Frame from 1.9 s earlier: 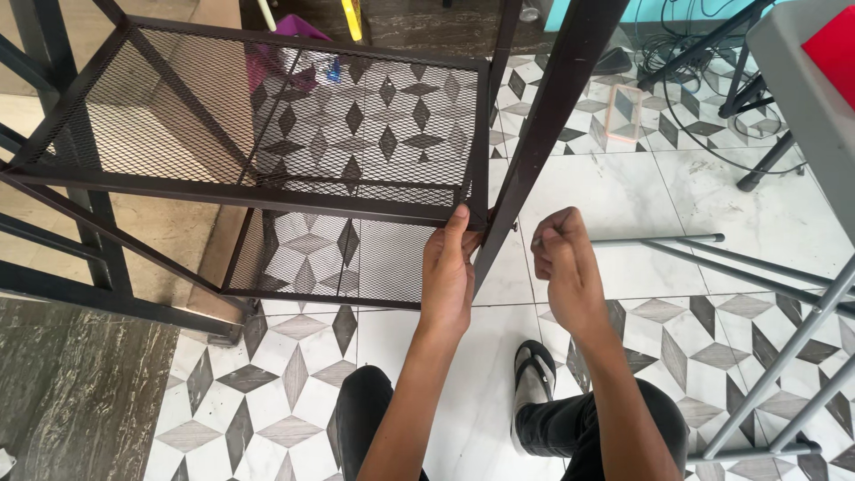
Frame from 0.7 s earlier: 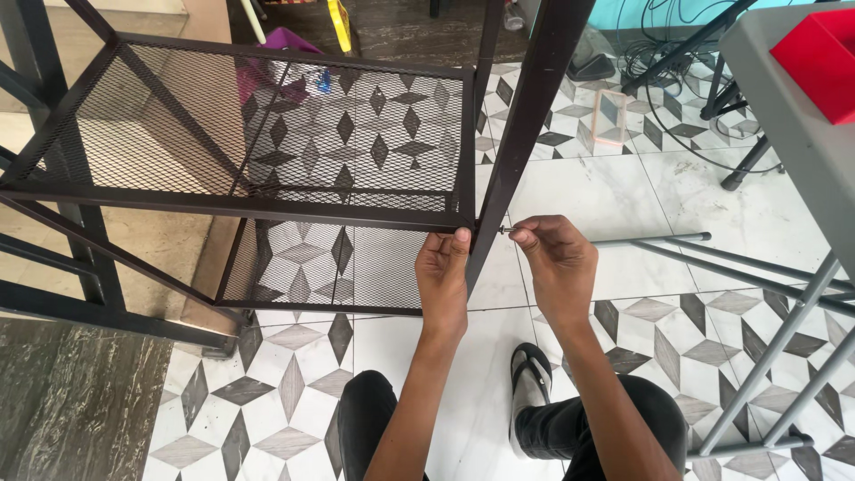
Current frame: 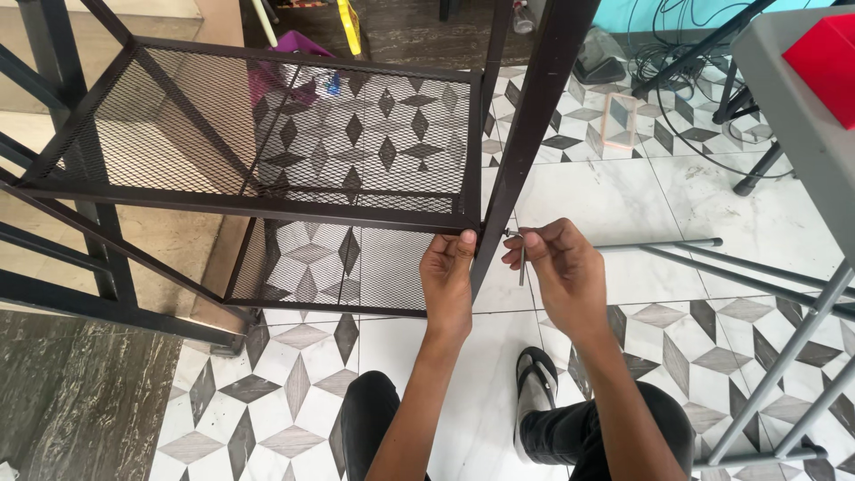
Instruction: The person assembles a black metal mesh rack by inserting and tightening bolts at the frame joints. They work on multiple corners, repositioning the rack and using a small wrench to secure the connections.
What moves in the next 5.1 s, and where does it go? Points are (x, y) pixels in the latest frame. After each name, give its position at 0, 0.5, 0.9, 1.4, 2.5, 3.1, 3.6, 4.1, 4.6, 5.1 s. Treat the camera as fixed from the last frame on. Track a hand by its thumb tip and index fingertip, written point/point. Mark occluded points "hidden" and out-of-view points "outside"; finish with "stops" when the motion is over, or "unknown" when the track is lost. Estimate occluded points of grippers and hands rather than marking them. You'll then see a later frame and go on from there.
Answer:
small silver Allen wrench: (522, 259) (527, 227) (525, 205) (520, 223) (531, 227) (535, 232) stops
left hand: (470, 232)/(477, 235) (470, 233)/(477, 234) (470, 234)/(475, 230) (470, 233)/(479, 229) (464, 228)/(475, 229) (468, 232)/(477, 230) (466, 237)/(477, 236) (514, 249)/(532, 228) (521, 238)/(533, 231) (518, 236)/(531, 232)
right hand: (528, 237)/(526, 243) (521, 231)/(524, 238) (524, 205)/(512, 206) (527, 212)/(519, 224) (544, 234)/(547, 226) (551, 234)/(556, 230) (549, 237)/(550, 232) (559, 225)/(549, 228) (543, 251)/(551, 233) (556, 229)/(552, 246)

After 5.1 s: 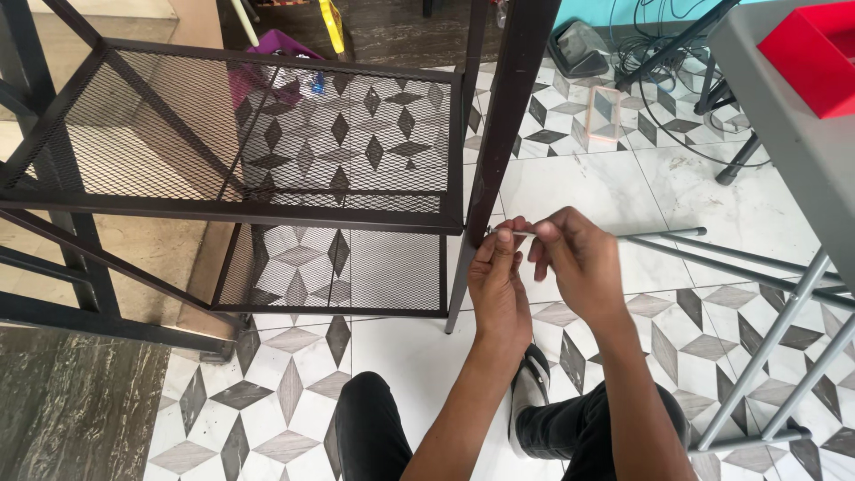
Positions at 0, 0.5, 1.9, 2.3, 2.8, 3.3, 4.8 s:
right hand: (542, 226)/(538, 243) (536, 231)/(542, 241) (536, 220)/(535, 253) (535, 254)/(535, 235) (550, 213)/(540, 230) (529, 232)/(526, 265) (530, 257)/(535, 238)

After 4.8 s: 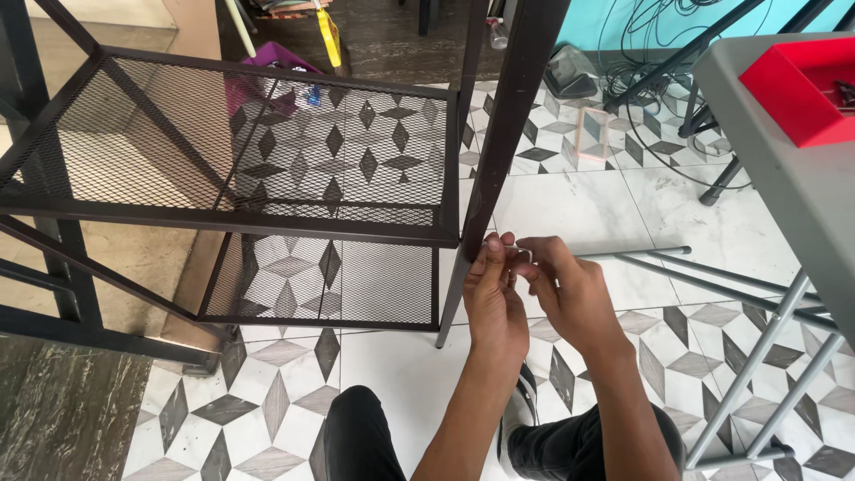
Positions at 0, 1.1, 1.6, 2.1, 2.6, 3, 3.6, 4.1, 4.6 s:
right hand: (525, 267)/(531, 248) (521, 248)/(534, 254) (518, 275)/(520, 251) (537, 236)/(530, 257) (522, 244)/(524, 276) (520, 270)/(526, 248) (533, 237)/(527, 257) (525, 253)/(526, 288) (543, 239)/(536, 263)

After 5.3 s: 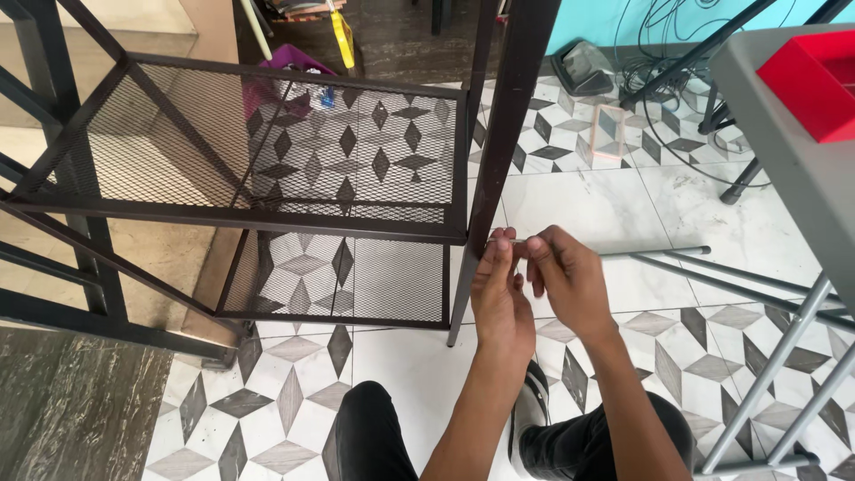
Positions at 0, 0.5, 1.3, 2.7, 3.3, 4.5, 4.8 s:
right hand: (536, 240)/(534, 262) (526, 247)/(541, 253) (543, 227)/(553, 266) (527, 252)/(544, 237) (535, 242)/(535, 257) (529, 236)/(520, 253) (529, 234)/(517, 258)

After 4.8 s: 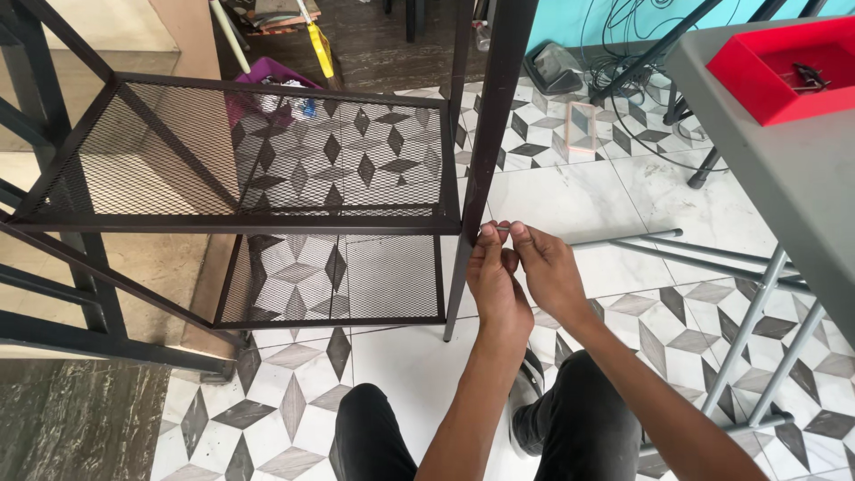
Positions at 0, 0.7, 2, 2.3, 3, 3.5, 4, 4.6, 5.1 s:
black metal mesh rack: (258, 155) (278, 174) (327, 148) (346, 114) (349, 127) (325, 181) stops
small silver Allen wrench: (504, 228) hidden hidden hidden hidden (529, 206) outside outside (721, 135)
left hand: (488, 227)/(500, 226) (489, 263)/(436, 252) (427, 279)/(425, 284) (296, 229)/(304, 246) (297, 242)/(267, 263) (466, 277)/(468, 277) (802, 112)/(793, 107) (778, 157)/(757, 145) (682, 137)/(661, 146)
right hand: (515, 222)/(505, 246) (535, 135)/(514, 146) (555, 124)/(537, 134) (517, 163)/(498, 176) (501, 190)/(478, 192) (531, 222)/(507, 218) outside/(833, 174) outside (697, 140)/(690, 143)

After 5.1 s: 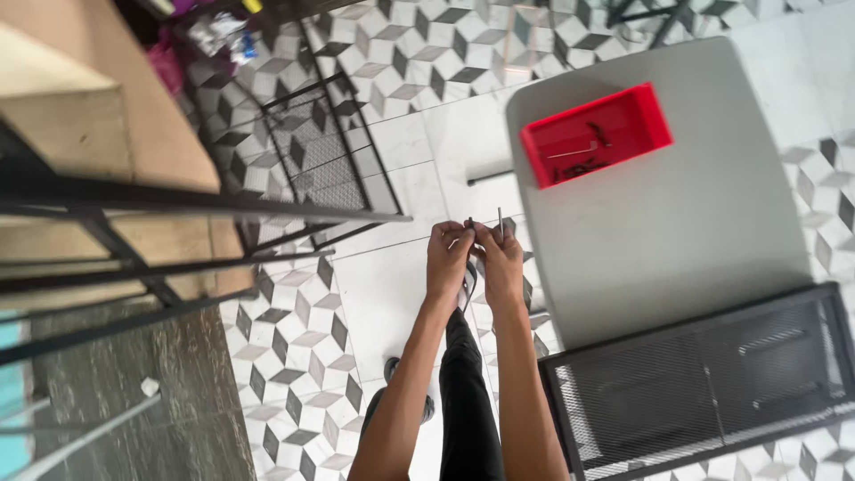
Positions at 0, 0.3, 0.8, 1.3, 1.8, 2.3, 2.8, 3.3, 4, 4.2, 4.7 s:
black metal mesh rack: (274, 154) (274, 154) (274, 154) (294, 137) (296, 142) (294, 154) (288, 162) (284, 170) (290, 176) (288, 175) (276, 179)
small silver Allen wrench: (501, 222) (414, 232) (401, 225) (389, 238) (399, 235) (396, 230) (393, 230) (384, 232) (413, 219) stops
small dark bolt: (469, 223) (393, 242) (375, 229) (372, 241) (374, 237) (375, 231) (374, 232) (367, 229) (390, 215) stops
left hand: (470, 231)/(462, 227) (395, 252)/(390, 250) (358, 237)/(352, 217) (369, 232)/(377, 218) (368, 231)/(377, 216) (367, 233)/(376, 218) (366, 232)/(376, 217) (365, 231)/(372, 212) (386, 221)/(396, 211) (391, 204)/(397, 189) (395, 203)/(399, 195)
right hand: (482, 230)/(481, 227) (404, 243)/(409, 247) (379, 234)/(384, 229) (379, 242)/(389, 250) (378, 236)/(393, 239) (380, 233)/(390, 232) (378, 232)/(386, 232) (373, 230)/(381, 231) (393, 214)/(408, 225) (389, 216)/(406, 225) (392, 217)/(402, 219)

